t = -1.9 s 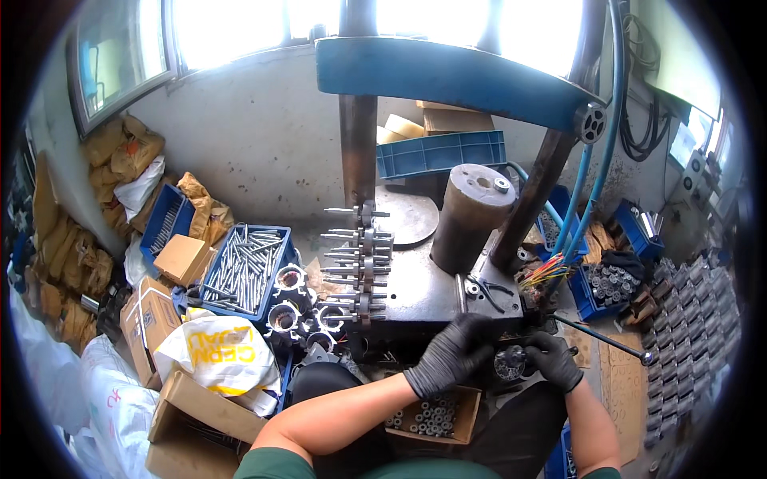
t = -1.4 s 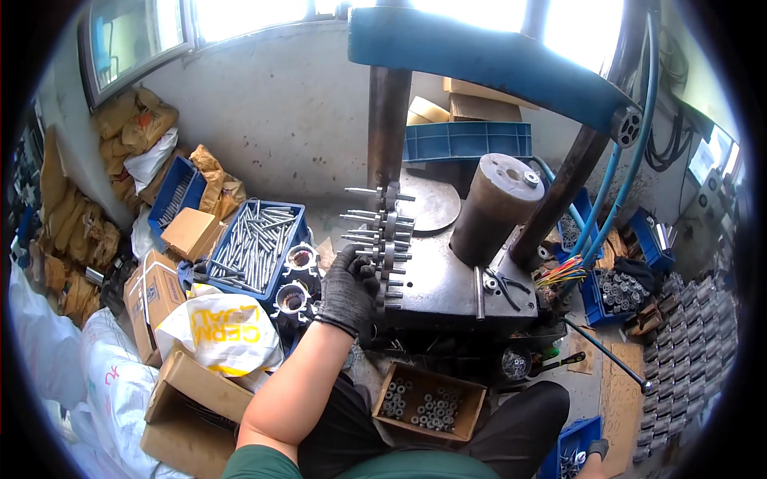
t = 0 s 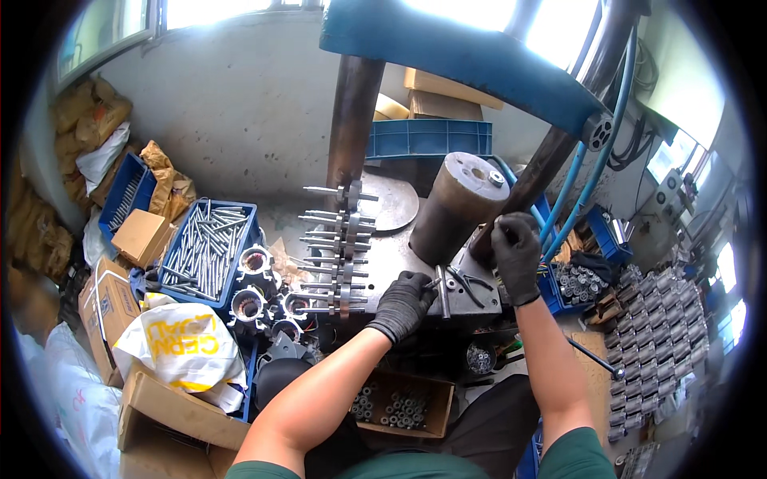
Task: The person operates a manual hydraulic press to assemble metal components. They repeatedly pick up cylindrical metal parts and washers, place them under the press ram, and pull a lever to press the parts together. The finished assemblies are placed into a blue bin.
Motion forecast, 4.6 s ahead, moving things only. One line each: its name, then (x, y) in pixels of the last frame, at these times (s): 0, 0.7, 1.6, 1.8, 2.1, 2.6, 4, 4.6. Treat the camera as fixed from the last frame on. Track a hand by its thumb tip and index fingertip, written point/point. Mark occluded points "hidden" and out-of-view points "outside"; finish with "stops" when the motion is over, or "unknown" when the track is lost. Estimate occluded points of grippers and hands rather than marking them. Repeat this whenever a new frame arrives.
blue press lever with ball knob: (587, 352) (587, 352) (587, 352) (587, 352) (587, 352) (587, 352) (559, 362) (563, 356)
metal shaft with pinned disc: (429, 285) (416, 287) (488, 146) (487, 148) (484, 146) (488, 147) stops
small metal washer: (499, 223) (497, 177) (497, 177) hidden hidden hidden hidden hidden
left hand: (433, 292)/(425, 279) (417, 299)/(415, 271) (495, 155)/(488, 132) (494, 157)/(490, 136) (493, 158)/(489, 137) (498, 160)/(492, 137) stops
right hand: (494, 230)/(499, 225) (506, 236)/(510, 227) (431, 344)/(431, 336) (427, 348)/(427, 340) (425, 351)/(422, 343) (445, 360)/(443, 347) (561, 415)/(566, 415) (569, 408)/(566, 400)

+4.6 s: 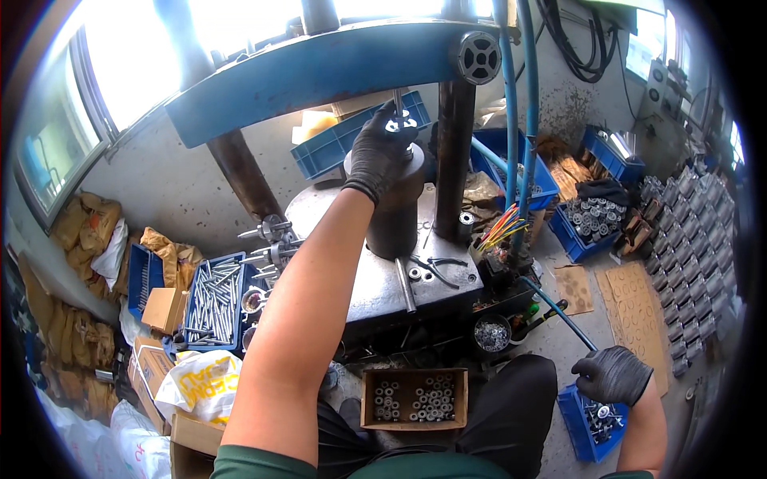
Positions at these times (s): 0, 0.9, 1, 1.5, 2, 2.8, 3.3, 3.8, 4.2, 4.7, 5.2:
blue press lever with ball knob: (566, 319) (566, 319) (564, 312) (577, 253) (564, 323) (565, 318) (566, 308) (574, 245) (581, 256) (583, 301) (583, 301)
metal shaft with pinned disc: (400, 122) (401, 126) (397, 126) (402, 123) (402, 124) (403, 125) (403, 126) (406, 126) (439, 231) (474, 362) (583, 349)
left hand: (413, 130)/(399, 109) (415, 131)/(401, 112) (411, 131)/(398, 113) (415, 129)/(404, 112) (416, 129)/(404, 110) (416, 131)/(407, 116) (417, 131)/(407, 116) (421, 134)/(408, 112) (452, 242)/(446, 190) (470, 375)/(483, 338) (307, 266)/(304, 260)
right hand: (582, 380)/(580, 371) (585, 375)/(580, 366) (590, 358)/(586, 347) (618, 188)/(617, 173) (582, 386)/(579, 380) (587, 372)/(582, 365) (600, 337)/(596, 327) (600, 169)/(599, 164) (614, 202)/(614, 197) (484, 374)/(483, 348) (589, 348)/(592, 348)

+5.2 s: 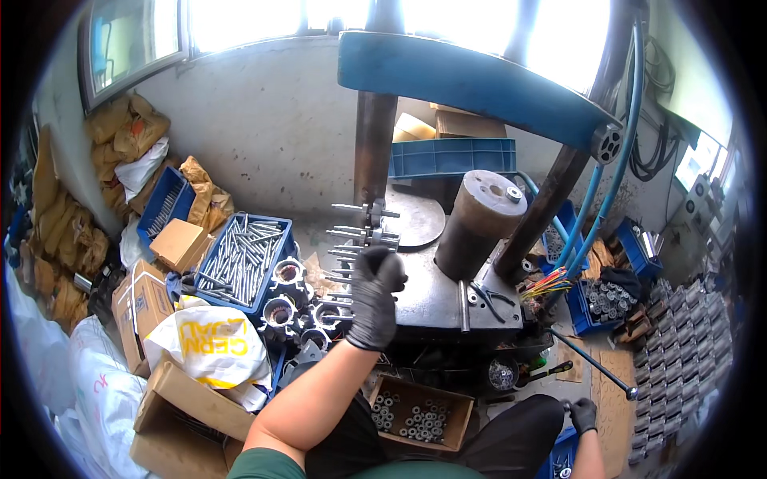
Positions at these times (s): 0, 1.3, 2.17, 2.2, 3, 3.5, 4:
metal shaft with pinned disc: hidden (437, 302) (435, 289) (434, 288) (415, 304) (502, 176) (499, 162)
small metal washer: (473, 295) (468, 296) (506, 192) (506, 192) (512, 192) (512, 192) hidden
left hand: (396, 260)/(389, 253) (445, 305)/(436, 297) (441, 292)/(432, 286) (441, 293)/(432, 287) (415, 313)/(418, 282) (518, 197)/(504, 163) (511, 175)/(501, 150)
right hand: (572, 407)/(575, 408) (477, 308)/(477, 295) (514, 197)/(516, 190) (513, 194)/(515, 188) (484, 327)/(486, 318) (475, 335)/(477, 326) (499, 341)/(501, 331)

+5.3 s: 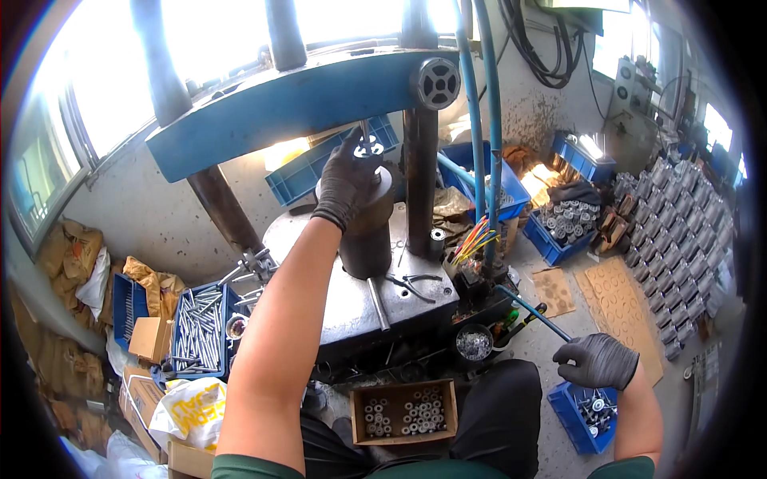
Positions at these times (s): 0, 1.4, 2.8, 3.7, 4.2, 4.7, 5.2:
blue press lever with ball knob: (539, 316) (554, 298) stops
metal shaft with pinned disc: (368, 146) (375, 152) (531, 384) hidden hidden hidden hidden
left hand: (375, 159)/(361, 131) (378, 164)/(376, 143) (508, 392)/(532, 370) (348, 324)/(340, 299) (234, 285)/(240, 279) (238, 267)/(246, 265) (244, 266)/(249, 261)
right hand: (563, 371)/(561, 362) (591, 279)/(591, 272) (532, 392)/(537, 382) (558, 366)/(557, 360) (443, 389)/(441, 383) (420, 421)/(413, 419) (418, 424)/(419, 421)

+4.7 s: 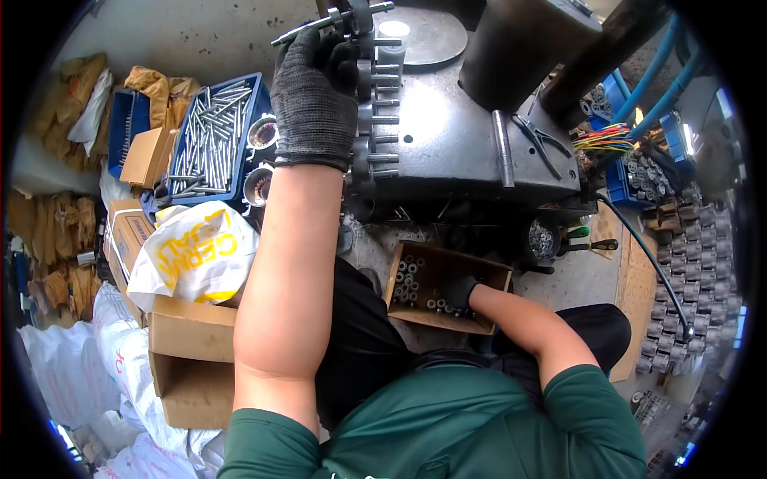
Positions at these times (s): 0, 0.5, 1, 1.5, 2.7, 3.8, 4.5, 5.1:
metal shaft with pinned disc: (354, 16) hidden hidden hidden (371, 17) (471, 126) (465, 135) (461, 133)
small metal washer: hidden hidden hidden hidden hidden (517, 136) (611, 48) (572, 3)
left hand: (309, 30)/(323, 30) (327, 25)/(339, 19) (331, 23)/(338, 23) (332, 17)/(340, 18) (328, 12)/(344, 15) (486, 128)/(467, 117) (470, 154)/(463, 117) (467, 151)/(458, 117)
right hand: (444, 296)/(436, 290) (439, 298)/(440, 294) (442, 292)/(442, 289) (430, 296)/(429, 290) (436, 299)/(438, 288) (512, 148)/(513, 126) (601, 60)/(607, 57) (569, 7)/(569, 3)

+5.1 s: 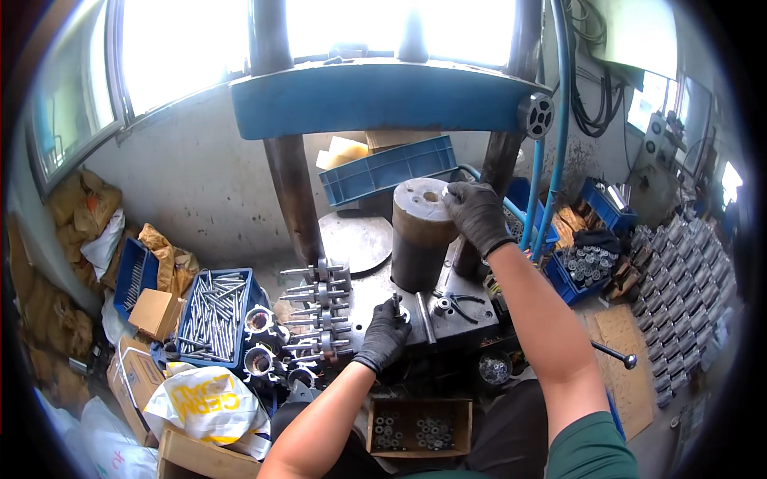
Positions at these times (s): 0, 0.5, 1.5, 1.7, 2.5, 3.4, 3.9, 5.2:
blue press lever with ball knob: (599, 346) (599, 346) (599, 346) (599, 346) (563, 355) (568, 347) (575, 338) (593, 334)
metal shaft with pinned disc: (400, 311) (389, 314) (433, 167) (440, 166) (440, 166) (441, 168) (440, 169) (495, 377)
left hand: (405, 324)/(396, 301) (403, 324)/(389, 302) (446, 179)/(435, 154) (451, 177)/(437, 152) (454, 178)/(436, 156) (459, 177)/(443, 159) (454, 177)/(439, 163) (482, 389)/(490, 358)
right hand: (447, 196)/(450, 189) (463, 322)/(465, 309) (450, 352)/(446, 340) (489, 348)/(492, 335) (578, 410)/(582, 407) (587, 393)/(583, 385) (605, 356)/(605, 343) (514, 395)/(521, 370)

